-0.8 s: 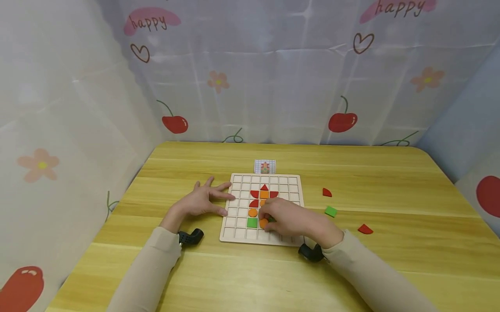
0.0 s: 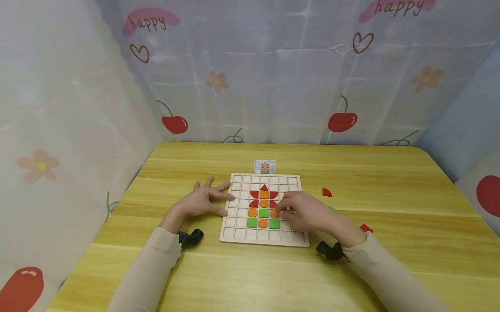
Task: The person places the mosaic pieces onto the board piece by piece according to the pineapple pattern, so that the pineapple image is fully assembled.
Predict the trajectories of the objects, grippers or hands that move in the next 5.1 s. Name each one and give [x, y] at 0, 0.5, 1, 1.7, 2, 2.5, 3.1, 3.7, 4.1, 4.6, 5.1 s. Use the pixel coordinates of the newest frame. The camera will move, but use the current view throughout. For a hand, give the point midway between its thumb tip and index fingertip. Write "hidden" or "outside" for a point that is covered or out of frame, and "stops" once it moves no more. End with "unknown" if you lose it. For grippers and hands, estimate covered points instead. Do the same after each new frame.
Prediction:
red quarter-circle mosaic piece: [366, 228] [366, 228] [366, 228] [350, 223] [340, 220] [292, 217] [256, 230] [252, 233] stops
right hand: [280, 216] [320, 218] [356, 227] [351, 226] [340, 221] [293, 220] [256, 234] [256, 233] [283, 216] [317, 206] [329, 211]

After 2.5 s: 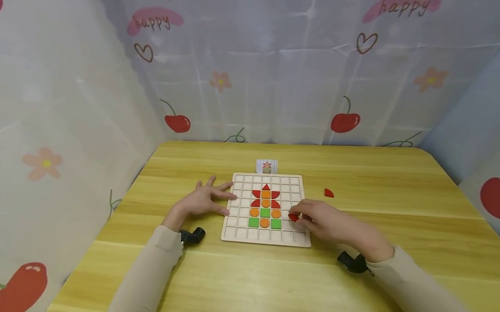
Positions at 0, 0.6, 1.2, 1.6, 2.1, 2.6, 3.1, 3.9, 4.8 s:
red quarter-circle mosaic piece: [294, 217] [257, 230] [253, 232] stops
green square mosaic piece: [333, 211] [333, 211] [333, 211] [333, 211] [333, 211] [331, 211] [311, 208] [265, 233] [265, 234]
right hand: [295, 220] [258, 234] [257, 232] [284, 216] [319, 207] [331, 212] [312, 209] [267, 234] [299, 204]

